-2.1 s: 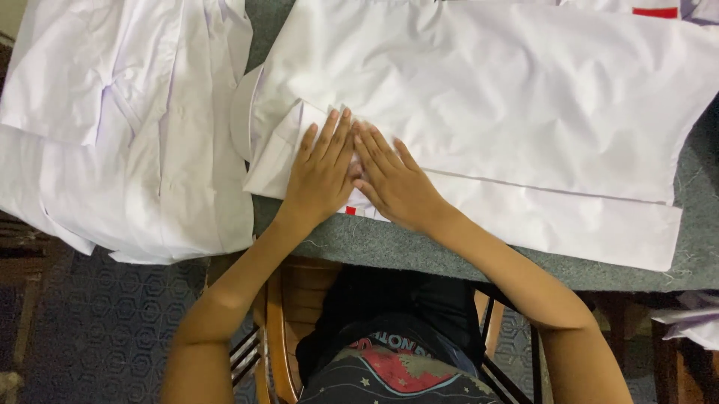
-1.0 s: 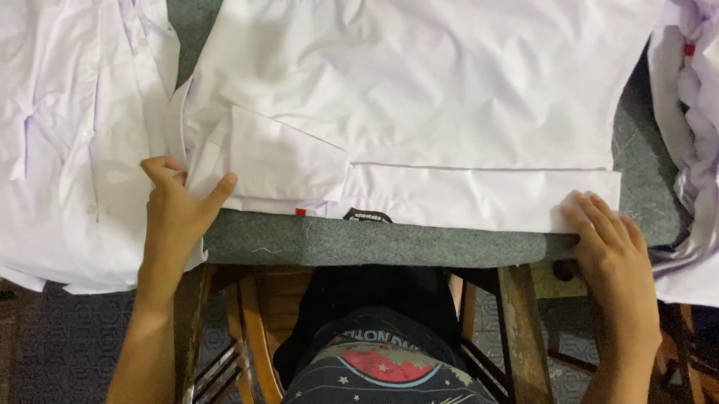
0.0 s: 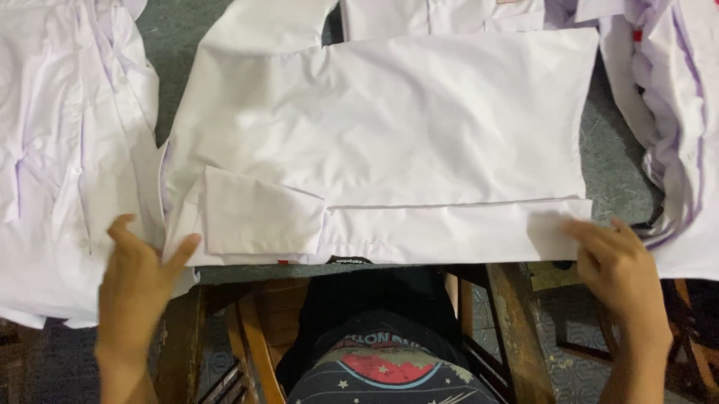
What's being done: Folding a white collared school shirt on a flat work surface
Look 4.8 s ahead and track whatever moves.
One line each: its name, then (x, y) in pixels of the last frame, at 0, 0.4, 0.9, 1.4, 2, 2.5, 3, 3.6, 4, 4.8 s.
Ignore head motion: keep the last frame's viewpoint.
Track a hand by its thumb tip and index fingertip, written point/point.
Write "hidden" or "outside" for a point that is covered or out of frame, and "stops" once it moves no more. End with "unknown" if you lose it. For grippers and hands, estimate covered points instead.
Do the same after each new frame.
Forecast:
white collared school shirt: (382, 151) (387, 159) (384, 152) (398, 152) (387, 159) (392, 185) (394, 186) (381, 188) stops
left hand: (198, 234)/(138, 220) (351, 139)/(350, 95) (364, 111)/(364, 66) (264, 42)/(225, 11) (199, 56)/(185, 46) (211, 163)/(214, 152) (194, 142)/(201, 123) (406, 121)/(398, 104) (395, 126)/(383, 113) (418, 117)/(400, 118)
right hand: (590, 244)/(564, 225) (443, 133)/(430, 105) (460, 83)/(465, 41) (552, 58)/(579, 16) (594, 80)/(600, 75) (581, 156)/(564, 147) (611, 136)/(598, 119) (561, 111)/(578, 103) (565, 118)/(575, 111) (517, 120)/(534, 114)

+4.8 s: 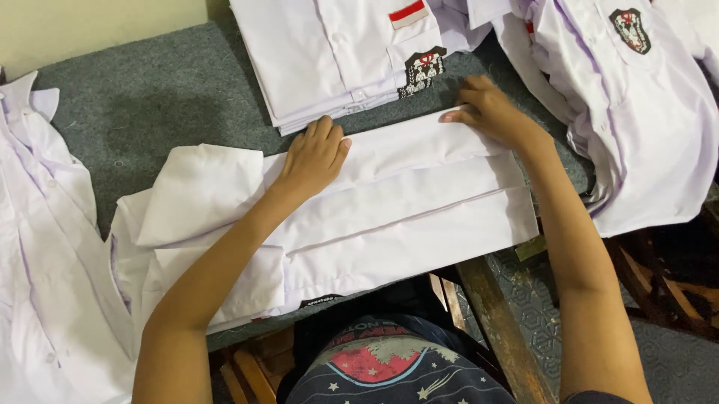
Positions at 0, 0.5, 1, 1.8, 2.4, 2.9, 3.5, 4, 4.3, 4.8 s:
white collared school shirt: (331, 218) (327, 219) (325, 224) (329, 224) (332, 226) (336, 220) (330, 223) (320, 223) (306, 221) (305, 221)
left hand: (350, 144)/(335, 148) (374, 171)/(373, 135) (377, 175)/(375, 131) (176, 199)/(157, 191) (171, 246)/(192, 242) (261, 212)/(247, 175) (120, 218)/(122, 198) (119, 196)/(124, 183) (124, 207)/(130, 188) (100, 183)/(120, 182)
right hand: (444, 124)/(458, 114) (363, 170)/(355, 137) (458, 143)/(454, 113) (466, 137)/(465, 108) (459, 142)/(456, 113) (305, 203)/(287, 176) (279, 201)/(266, 185) (184, 273)/(154, 243) (186, 275)/(153, 243) (189, 279)/(154, 247)

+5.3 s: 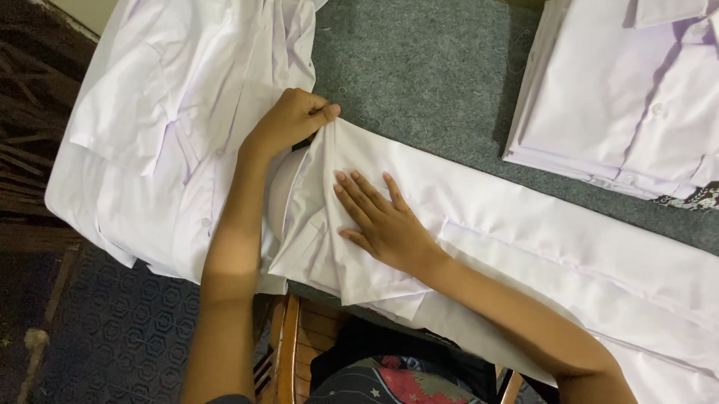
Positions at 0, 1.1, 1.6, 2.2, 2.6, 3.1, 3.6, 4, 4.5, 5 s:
white collared school shirt: (483, 260) (497, 270) (496, 267) (498, 263) (500, 265) (496, 264) (495, 265) (498, 269) (490, 265) (491, 266)
left hand: (332, 108)/(323, 130) (403, 171)/(423, 135) (401, 177)/(415, 141) (406, 171)/(417, 133) (406, 170)/(416, 133) (404, 173)/(413, 138) (407, 173)/(415, 135) stops
right hand: (339, 236)/(333, 187) (422, 208)/(413, 173) (535, 237)/(535, 199) (681, 263)/(688, 228) (710, 269)/outside (473, 233)/(468, 194) (606, 264)/(622, 227) outside outside outside

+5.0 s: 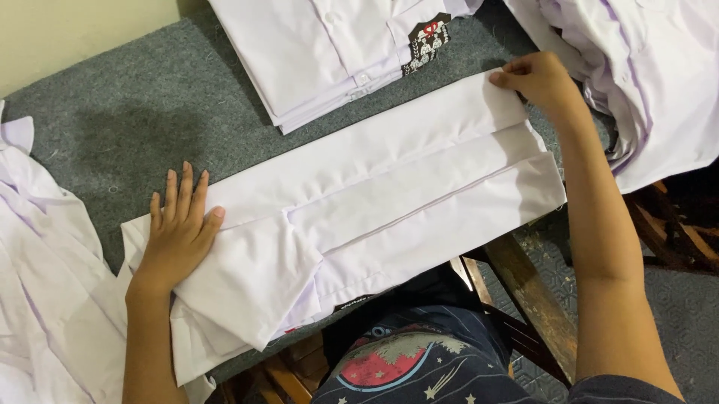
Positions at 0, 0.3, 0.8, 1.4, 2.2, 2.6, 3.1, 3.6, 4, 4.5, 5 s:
left hand: (218, 209)/(205, 172) (218, 209)/(205, 172) (217, 210)/(205, 172) (221, 209)/(206, 175) (204, 221)/(211, 190) (209, 226)/(215, 192) (213, 224)/(216, 190) (135, 216)/(205, 198) (181, 224)/(189, 208) (181, 221)/(180, 207) (183, 217)/(184, 209)
right hand: (490, 77)/(504, 86) (503, 61)/(511, 84) (509, 65)/(504, 62) (453, 122)/(451, 90) (296, 257)/(274, 253) (299, 259)/(269, 260) (293, 250)/(268, 252) (295, 199)/(286, 196) (298, 202)/(292, 187) (287, 204)/(272, 176) (265, 195)/(263, 190)

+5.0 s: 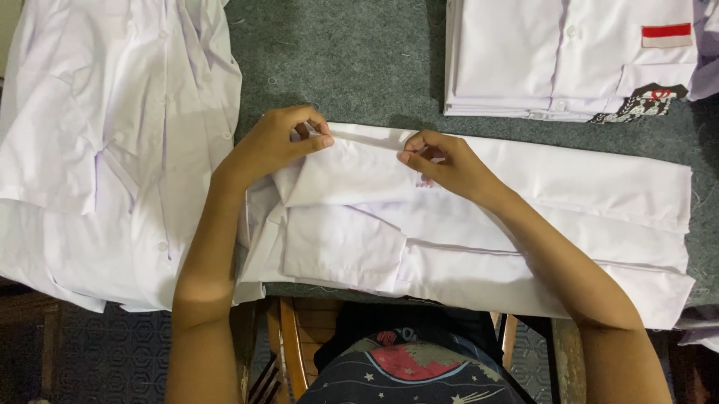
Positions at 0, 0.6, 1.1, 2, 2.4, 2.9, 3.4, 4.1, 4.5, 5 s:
left hand: (330, 142)/(330, 135) (327, 129)/(323, 122) (322, 129)/(320, 123) (312, 122)/(310, 119) (283, 153)/(286, 148) (292, 204)/(282, 186) (346, 187)/(335, 148) (345, 189)/(322, 152) (387, 186)/(379, 142) (413, 203)/(399, 147)
right hand: (404, 162)/(402, 156) (407, 154)/(408, 146) (405, 149)/(406, 142) (338, 177)/(320, 156) (341, 178)/(322, 159) (341, 179)/(322, 157) (338, 175)/(325, 152) (384, 167)/(365, 143) (476, 209)/(463, 171) (564, 222)/(562, 188)

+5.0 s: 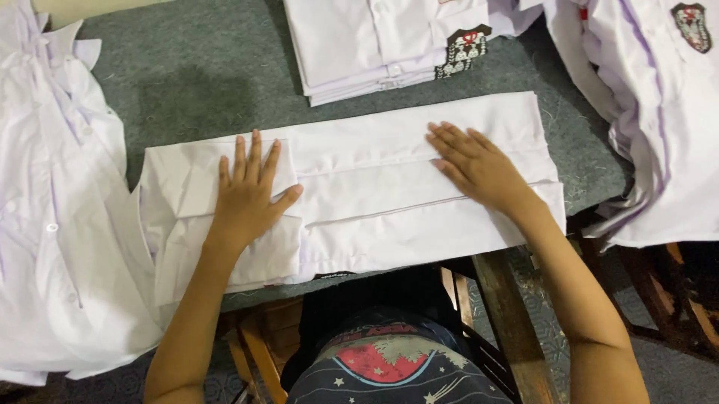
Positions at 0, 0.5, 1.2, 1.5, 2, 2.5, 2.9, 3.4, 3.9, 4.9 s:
white collared school shirt: (354, 199) (350, 195) (345, 200) (348, 194) (347, 197) (348, 195) (349, 194) (329, 203) (315, 204) (313, 203)
left hand: (302, 189)/(277, 144) (301, 179)/(284, 146) (477, 121)/(495, 101) (490, 113)/(501, 93) (497, 112)/(502, 97) (503, 110)/(502, 94) (492, 114)/(516, 87) (443, 87)/(469, 108) (440, 117)/(453, 113) (444, 117)/(468, 111)
right hand: (435, 167)/(425, 139) (539, 142)/(528, 123) (543, 237)/(561, 230) (529, 238)/(523, 235) (620, 229)/(598, 230) (559, 217)/(563, 213) (544, 231)/(554, 227) (482, 249)/(493, 234) (461, 240)/(448, 217) (451, 247)/(443, 218)

